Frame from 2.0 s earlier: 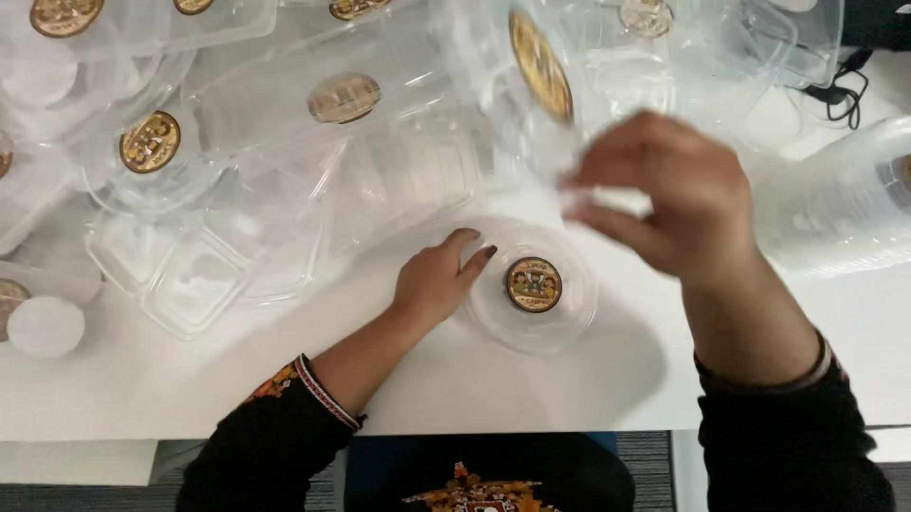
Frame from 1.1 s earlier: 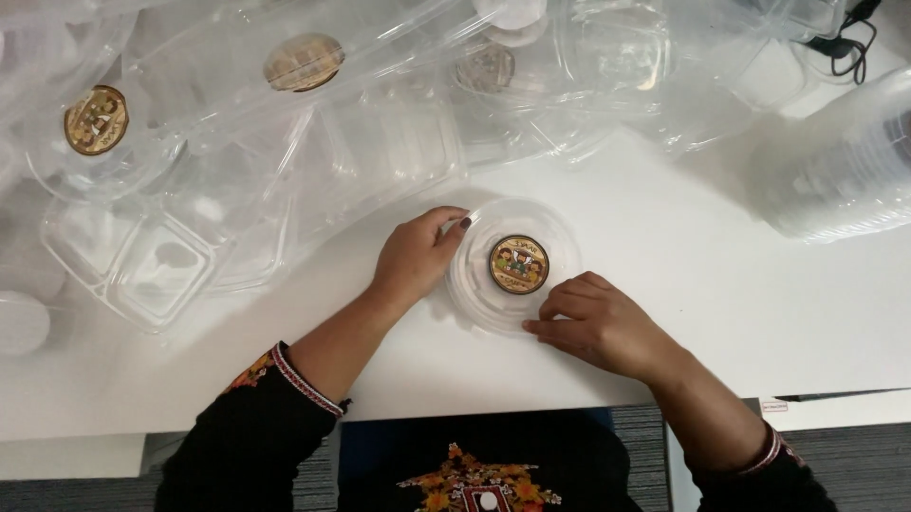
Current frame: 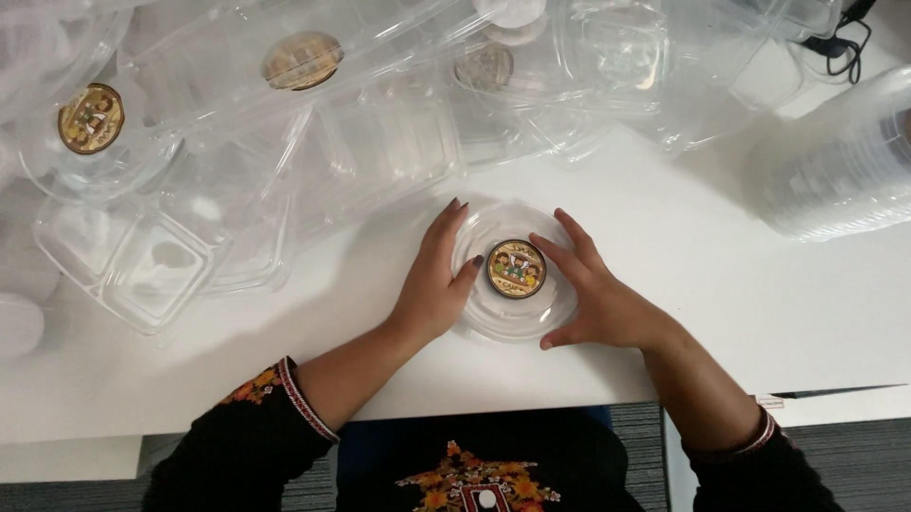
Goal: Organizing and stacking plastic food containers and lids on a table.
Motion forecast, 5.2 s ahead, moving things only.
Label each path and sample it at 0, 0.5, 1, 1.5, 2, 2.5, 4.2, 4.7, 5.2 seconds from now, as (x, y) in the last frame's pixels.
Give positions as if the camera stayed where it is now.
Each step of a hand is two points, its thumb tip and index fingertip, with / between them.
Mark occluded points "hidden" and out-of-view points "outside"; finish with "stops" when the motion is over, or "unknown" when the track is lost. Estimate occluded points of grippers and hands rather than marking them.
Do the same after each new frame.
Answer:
round clear lid with sticker: hidden hidden hidden outside (608, 181) (532, 216) (497, 240) stops
left hand: (474, 262)/(461, 207) (473, 252)/(466, 207) (468, 247)/(471, 223) (465, 245)/(469, 225) (461, 263)/(472, 243) (448, 269)/(401, 202) (427, 236)/(417, 185) (427, 233)/(429, 189) (433, 233)/(431, 191)
right hand: (544, 352)/(531, 235) (564, 322)/(544, 228) outside outside (737, 113)/(727, 108) (623, 132)/(612, 143) (579, 223)/(576, 194) unknown

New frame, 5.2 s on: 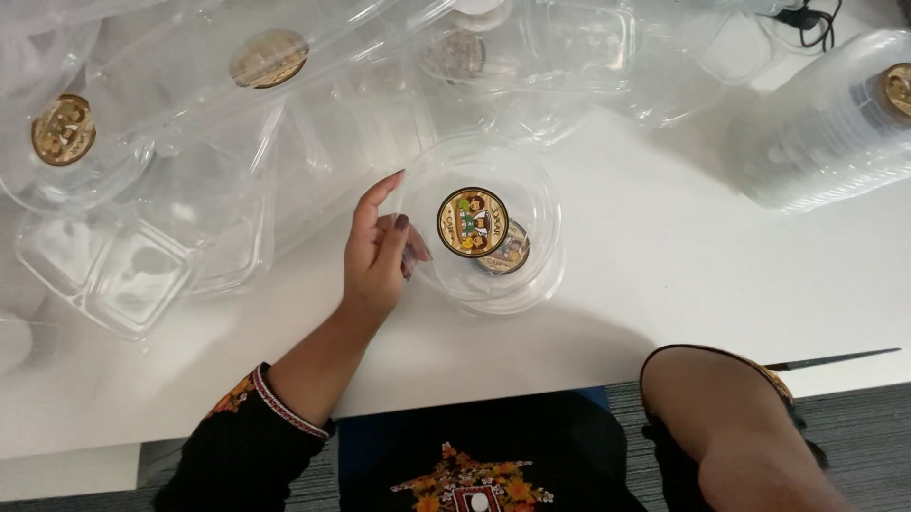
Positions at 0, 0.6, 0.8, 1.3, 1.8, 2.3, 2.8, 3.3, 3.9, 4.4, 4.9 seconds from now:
round clear lid with sticker: (473, 222) (507, 211) (497, 222) (496, 246) (494, 248) (492, 243) (519, 263) (501, 257) (496, 246) (488, 254) (495, 258)
left hand: (403, 220)/(400, 178) (433, 246)/(426, 195) (424, 235)/(423, 195) (443, 240)/(435, 205) (440, 239)/(436, 204) (445, 238)/(426, 205) (440, 235)/(440, 211) (437, 240)/(438, 206) (430, 237)/(434, 193) (431, 238)/(436, 192) (441, 223)/(438, 191)
right hand: (803, 394)/(821, 377) (575, 184)/(569, 158) (567, 199)/(560, 176) (557, 224)/(556, 204) (552, 230)/(553, 208) (545, 244)/(558, 199) (559, 214)/(550, 198) (512, 193)/(500, 179) (528, 208)/(522, 182) (527, 218)/(511, 180) (531, 56)/(521, 22)

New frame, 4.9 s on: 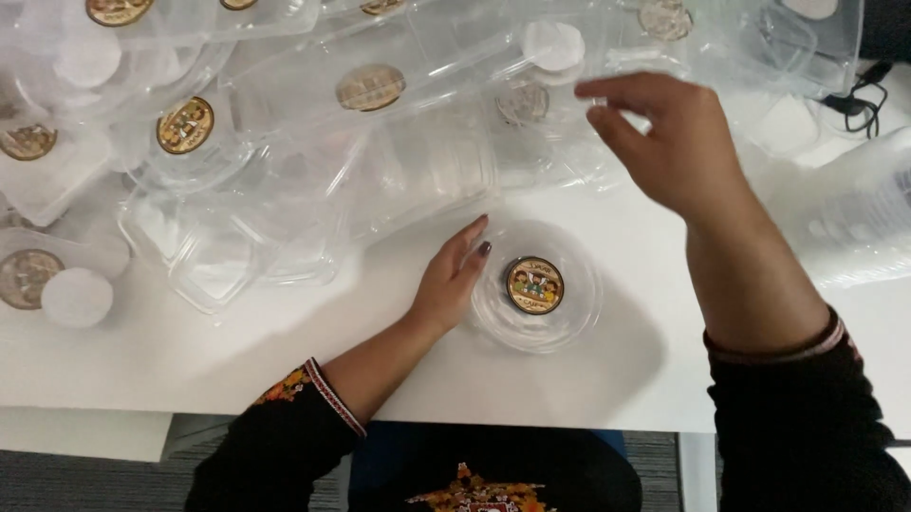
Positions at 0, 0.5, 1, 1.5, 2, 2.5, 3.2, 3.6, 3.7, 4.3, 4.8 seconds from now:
round clear lid with sticker: hidden hidden hidden outside outside (746, 87) (543, 283) (538, 280) (535, 281) (527, 283) (530, 288)
left hand: (485, 250)/(484, 221) (486, 257)/(489, 231) (488, 258)/(490, 234) (491, 257)/(491, 228) (491, 256)/(487, 224) (488, 256)/(496, 221) (489, 259)/(497, 220) (480, 260)/(499, 220) (478, 260)/(497, 220) (475, 239)/(493, 223) (467, 231)/(487, 216)
right hand: (592, 111)/(586, 82) outside outside (588, 89)/outside (619, 1)/outside (711, 226)/(741, 202) (493, 351)/(503, 329) (539, 315)/(537, 297) (569, 272)/(567, 254) (564, 269)/(570, 232) (608, 260)/(598, 227)

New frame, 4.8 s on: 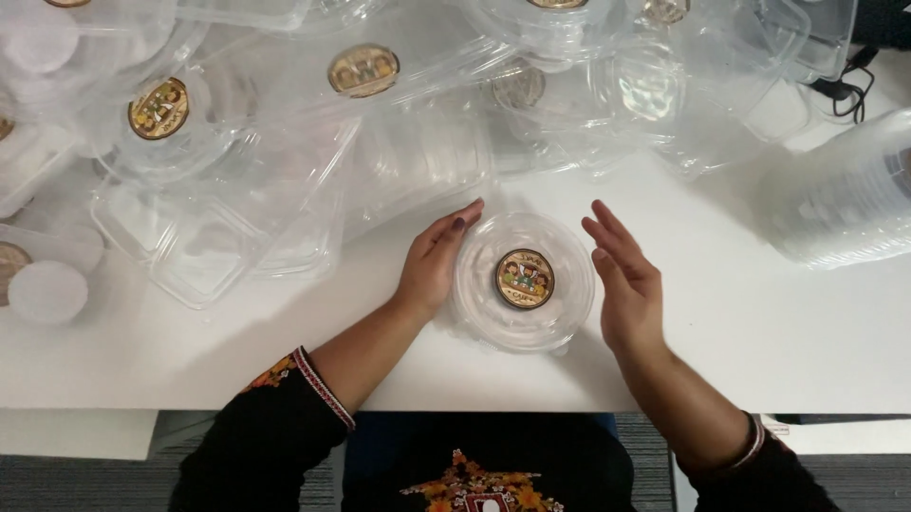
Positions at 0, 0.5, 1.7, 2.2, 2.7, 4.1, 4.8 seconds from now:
round clear lid with sticker: hidden outside (549, 261) (513, 273) (532, 271) (525, 260) (529, 262)
left hand: (459, 222)/(479, 207) (457, 222)/(477, 205) (481, 257)/(496, 225) (441, 234)/(471, 222) (448, 245)/(466, 189) (482, 254)/(473, 203) (471, 246)/(470, 214)
right hand: (601, 252)/(591, 219) (527, 1)/outside (523, 347)/(518, 328) (559, 219)/(563, 180) (587, 263)/(602, 216) (569, 262)/(587, 216) (644, 31)/(649, 2)

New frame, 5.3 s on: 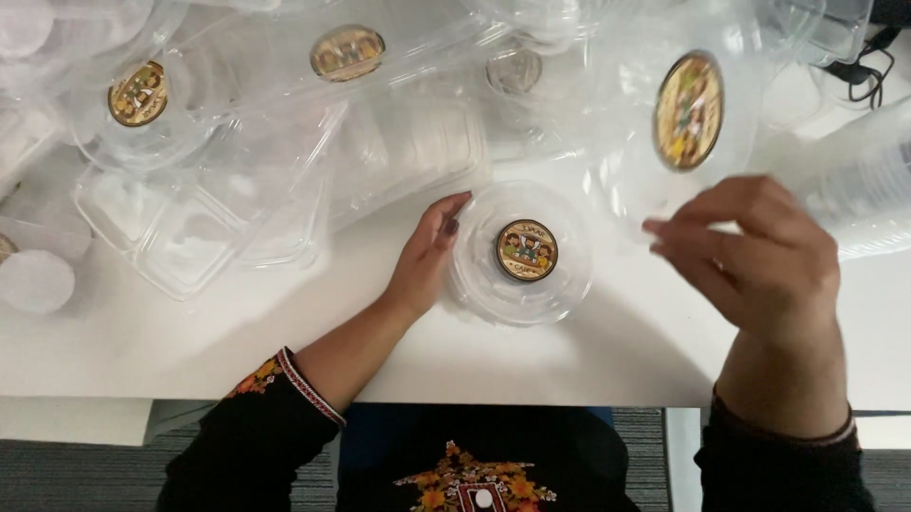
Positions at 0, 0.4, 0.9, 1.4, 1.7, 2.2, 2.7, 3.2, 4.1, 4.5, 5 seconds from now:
round clear lid with sticker: (688, 111) (540, 253) (522, 247) (529, 244) (527, 246) (519, 249) (525, 251) (525, 251) hidden hidden hidden
round clear lid with sticker: hidden hidden hidden hidden hidden hidden hidden outside (536, 263) (528, 254) (527, 248)
left hand: (455, 226)/(466, 198) (444, 219)/(468, 195) (460, 231)/(468, 195) (470, 240)/(471, 193) (468, 241)/(471, 195) (455, 238)/(471, 191) (450, 226)/(463, 186) (444, 217)/(456, 186) (438, 214)/(467, 197) (462, 228)/(470, 197) (470, 236)/(470, 197)
right hand: (651, 243)/(662, 238) (577, 339)/(565, 327) (577, 318)/(560, 307) (589, 300)/(578, 280) (581, 224)/(577, 183) (576, 227)/(558, 191) (638, 182)/(628, 172) (519, 6)/outside (610, 356)/(592, 336) (573, 333)/(571, 321) (567, 323)/(563, 304)

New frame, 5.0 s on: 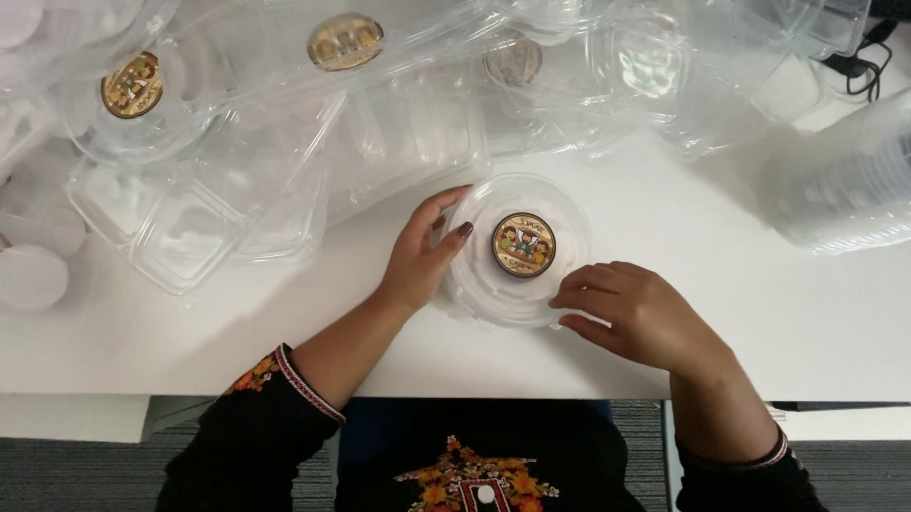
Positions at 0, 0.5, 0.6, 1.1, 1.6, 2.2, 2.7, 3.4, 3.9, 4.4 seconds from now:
round clear lid with sticker: hidden hidden hidden hidden outside (557, 242) (526, 251) (525, 252) (529, 253) (523, 259)
left hand: (467, 232)/(467, 192) (460, 228)/(464, 186) (457, 226)/(464, 187) (434, 211)/(450, 186) (445, 214)/(459, 194) (431, 208)/(466, 188) (432, 209)/(463, 189) (464, 227)/(468, 190) (468, 242)/(473, 191) (462, 244)/(476, 192)
right hand: (564, 320)/(560, 301) (506, 294)/(507, 206) (504, 291)/(506, 206) (556, 168)/(568, 105) (575, 74)/(576, 51) (588, 337)/(579, 322) (548, 340)/(538, 326) (554, 322)/(542, 297) (557, 243)/(566, 191) (549, 247)/(561, 194)

